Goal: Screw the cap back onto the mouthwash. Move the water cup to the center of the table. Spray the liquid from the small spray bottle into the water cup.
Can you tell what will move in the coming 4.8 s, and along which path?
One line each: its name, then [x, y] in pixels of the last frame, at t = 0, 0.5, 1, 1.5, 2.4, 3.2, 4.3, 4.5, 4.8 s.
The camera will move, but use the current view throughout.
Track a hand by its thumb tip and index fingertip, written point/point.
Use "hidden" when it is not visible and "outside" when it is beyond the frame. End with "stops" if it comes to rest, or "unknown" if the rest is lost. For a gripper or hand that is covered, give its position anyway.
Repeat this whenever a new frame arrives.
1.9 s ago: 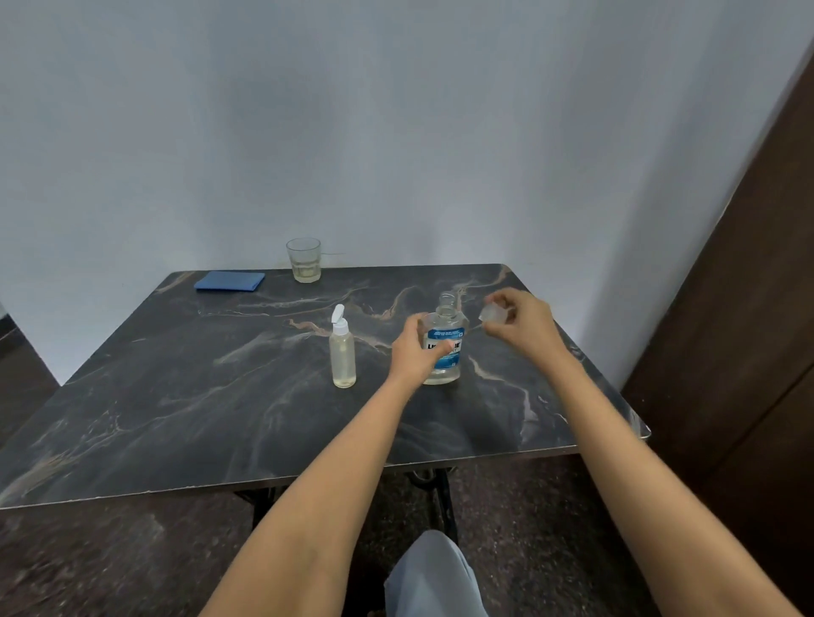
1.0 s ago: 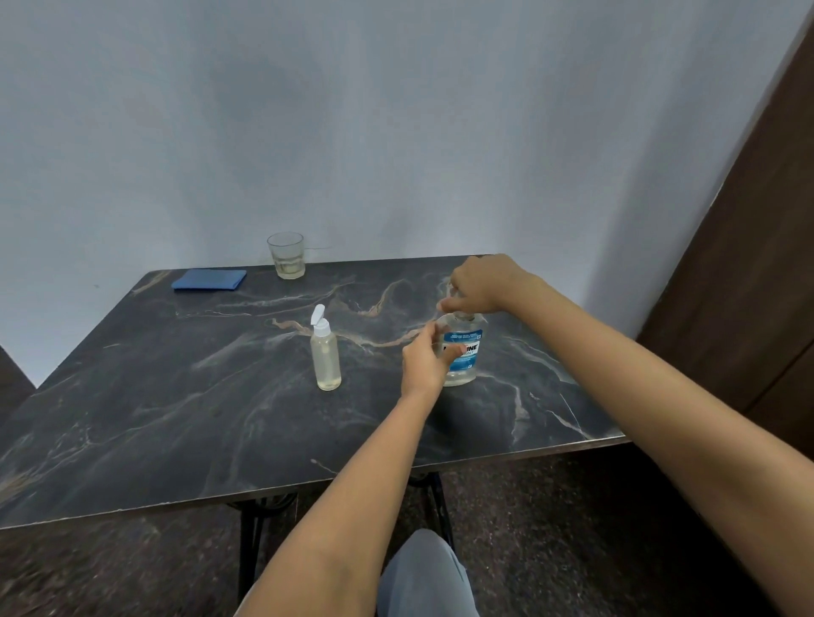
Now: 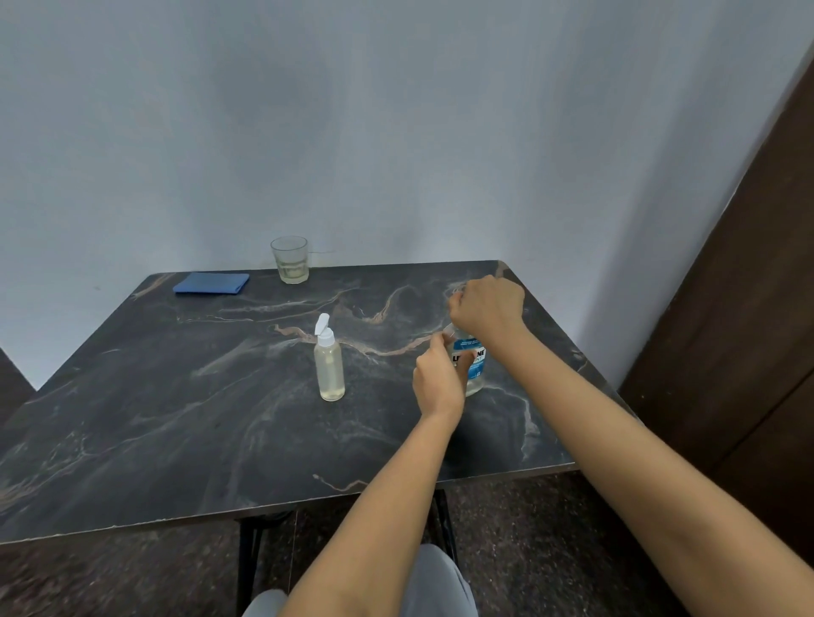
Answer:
clear drinking glass: [290, 260] [290, 260] [290, 260] [290, 260] [290, 260] [275, 267] [266, 372] stops
left hand: [465, 353]/[450, 339] [472, 356]/[456, 342] [349, 300]/[343, 297] [259, 331]/[257, 334] [304, 269]/[260, 260] [292, 274]/[267, 270] [288, 385]/[249, 358] [286, 386]/[245, 358] [287, 384]/[243, 354]
right hand: [461, 288]/[480, 308] [452, 298]/[493, 334] [397, 386]/[407, 399] [362, 350]/[360, 345] [348, 294]/[352, 294] [345, 299]/[348, 303] [360, 361]/[362, 350] [337, 342]/[349, 312] [318, 343]/[322, 312]

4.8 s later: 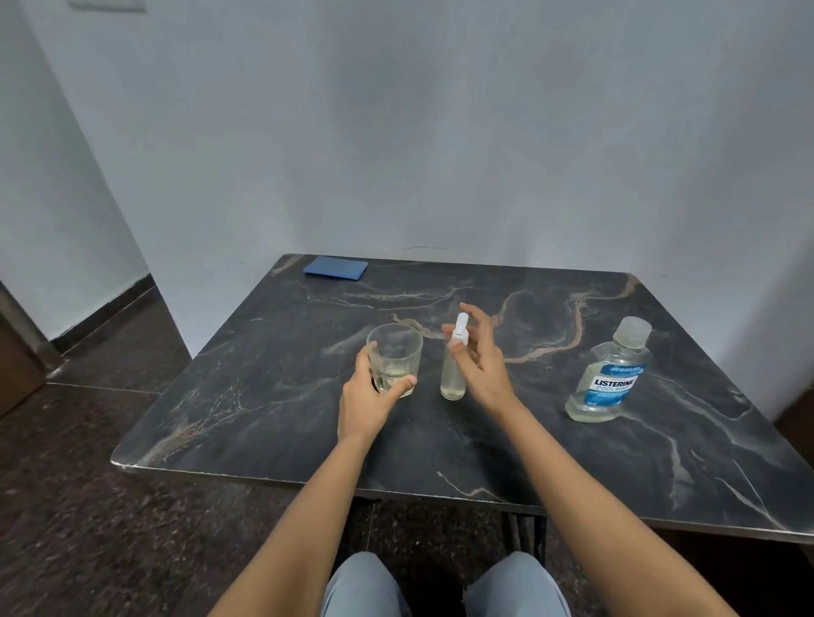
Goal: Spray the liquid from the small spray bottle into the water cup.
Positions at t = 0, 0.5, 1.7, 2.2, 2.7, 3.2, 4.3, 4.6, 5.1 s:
small pump spray bottle: [454, 365] [460, 360] [446, 364] [447, 366] [446, 367] [446, 368] [446, 369] [449, 369] [468, 374]
right hand: [451, 342]/[458, 311] [434, 352]/[462, 320] [420, 353]/[407, 314] [425, 353]/[417, 320] [423, 353]/[415, 324] [422, 353]/[415, 327] [423, 353]/[415, 329] [428, 352]/[423, 319] [452, 361]/[458, 345]

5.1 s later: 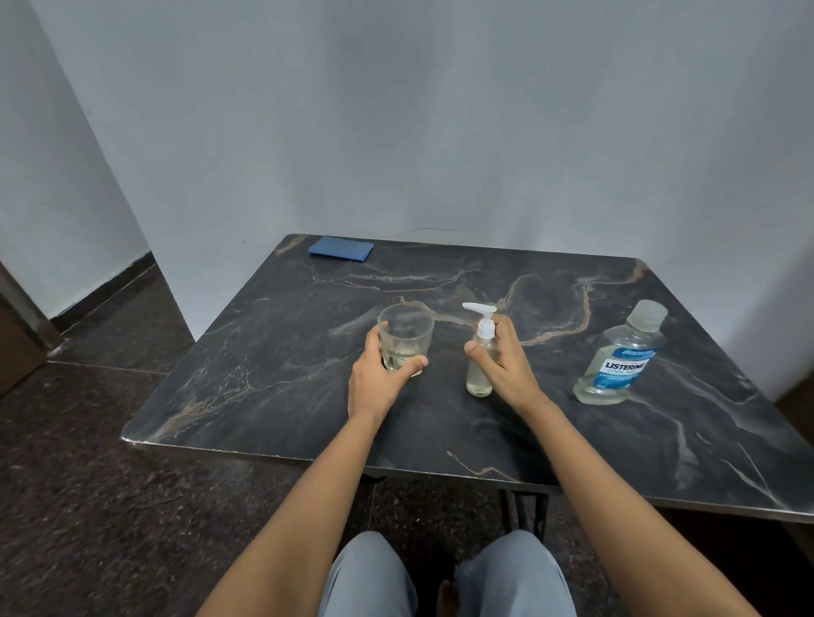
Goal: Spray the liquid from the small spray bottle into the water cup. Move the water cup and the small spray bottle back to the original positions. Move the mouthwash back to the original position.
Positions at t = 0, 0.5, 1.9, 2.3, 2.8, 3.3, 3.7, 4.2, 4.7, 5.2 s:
translucent mouthwash cap: [647, 315] [647, 315] [647, 315] [647, 315] [647, 315] [647, 315] [651, 305] [600, 199] [563, 204] [558, 204]
Listerine mouthwash bottle: [621, 364] [621, 364] [621, 364] [621, 364] [621, 364] [621, 364] [621, 351] [582, 242] [551, 239] [548, 240]
clear drinking glass: [406, 336] [406, 338] [415, 235] stops
small pump spray bottle: [482, 357] [489, 360] [474, 236] stops
left hand: [428, 356]/[385, 324] [426, 360]/[387, 324] [428, 246]/[401, 230] [436, 253]/[391, 238] [461, 338]/[459, 338] [481, 389]/[475, 383] [479, 362]/[474, 357] [479, 292]/[474, 292] [468, 277]/[464, 278] [418, 279]/[414, 277]
right hand: [467, 343]/[473, 328] [475, 374]/[486, 347] [469, 246]/[475, 241] [475, 266]/[494, 249] [509, 350]/[513, 328] [586, 389]/[668, 379] [582, 354]/[638, 337] [552, 253]/[591, 239] [526, 248]/[560, 238] [521, 247]/[564, 241]

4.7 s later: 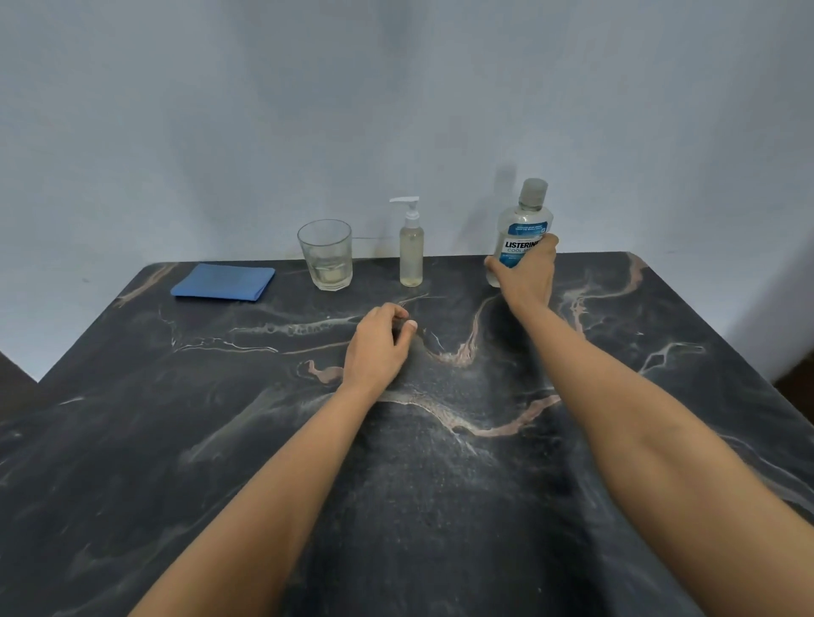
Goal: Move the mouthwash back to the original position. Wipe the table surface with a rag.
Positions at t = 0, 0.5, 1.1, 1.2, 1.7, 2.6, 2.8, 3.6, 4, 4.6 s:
folded blue rag: [224, 282] [224, 282] [224, 282] [219, 282] [225, 293] [657, 600] outside [644, 496] [563, 479] [624, 431]
left hand: [408, 318]/[402, 316] [328, 336]/[324, 329] [232, 361]/[233, 366] [232, 360]/[232, 366] [224, 354]/[228, 371] [464, 582]/[456, 547] outside/[493, 607] [484, 560]/[496, 562] [464, 555]/[481, 563] [470, 549]/[485, 562]
right hand: [488, 259]/[532, 240] [481, 261]/[540, 247] [251, 298]/[251, 276] [246, 299]/[247, 280] [258, 291]/[259, 303] outside outside [612, 518]/[610, 458] [573, 500]/[559, 441] [607, 445]/[598, 397]

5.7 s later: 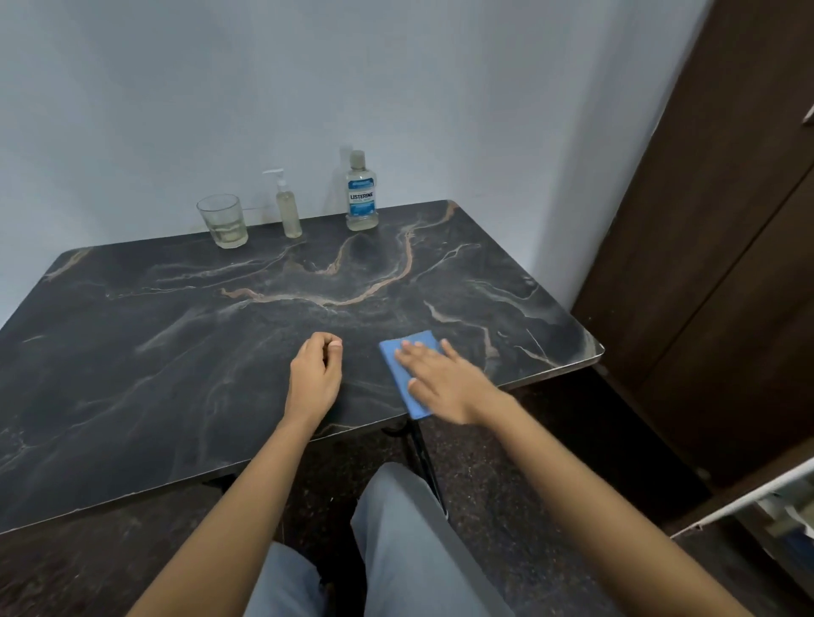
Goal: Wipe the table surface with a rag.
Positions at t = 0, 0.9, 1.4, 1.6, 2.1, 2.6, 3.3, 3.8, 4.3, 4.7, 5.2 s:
folded blue rag: [417, 370] [332, 353] [449, 298] [365, 308] [328, 299] [298, 308] [266, 322] [331, 307] [246, 388] [236, 419] [197, 425]
left hand: [334, 343]/[341, 349] [281, 335]/[287, 345] [60, 379]/[70, 390] [82, 379]/[93, 389] [84, 379]/[93, 390] [89, 380]/[97, 391] [90, 383]/[99, 392] [88, 385]/[100, 392] [90, 383]/[102, 391] [90, 385]/[102, 391] [82, 383]/[98, 382]
right hand: [415, 374]/[404, 344] [326, 366]/[320, 338] [431, 302]/[452, 283] [336, 310]/[355, 284] [304, 303]/[310, 280] [276, 311]/[279, 284] [228, 340]/[238, 311] [311, 307]/[317, 284] [243, 380]/[228, 350] [235, 426]/[206, 397] [182, 440]/[155, 411]

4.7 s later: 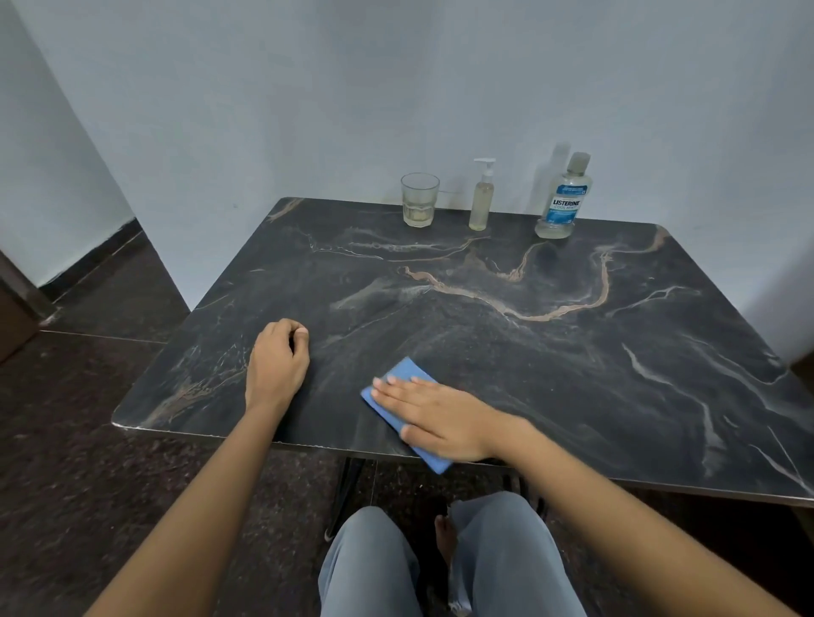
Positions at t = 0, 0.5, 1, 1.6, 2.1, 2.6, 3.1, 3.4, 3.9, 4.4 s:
folded blue rag: [413, 410] [377, 402] [470, 300] [348, 397] [436, 288] [565, 364] [389, 421] [343, 364] [285, 423] [291, 380]
left hand: [298, 331]/[304, 338] [293, 327]/[301, 328] [301, 326]/[299, 324] [287, 320]/[296, 322] [298, 323]/[304, 331] [295, 322]/[303, 328] [279, 325]/[292, 328] [195, 337]/[206, 345] [163, 344]/[173, 346] [152, 340]/[164, 341]
right hand: [412, 417]/[390, 377] [364, 412]/[345, 374] [455, 300]/[463, 278] [328, 395]/[321, 358] [418, 285]/[424, 267] [544, 365]/[549, 337] [368, 427]/[363, 377] [337, 360]/[330, 328] [267, 432]/[248, 393] [263, 388]/[259, 353]

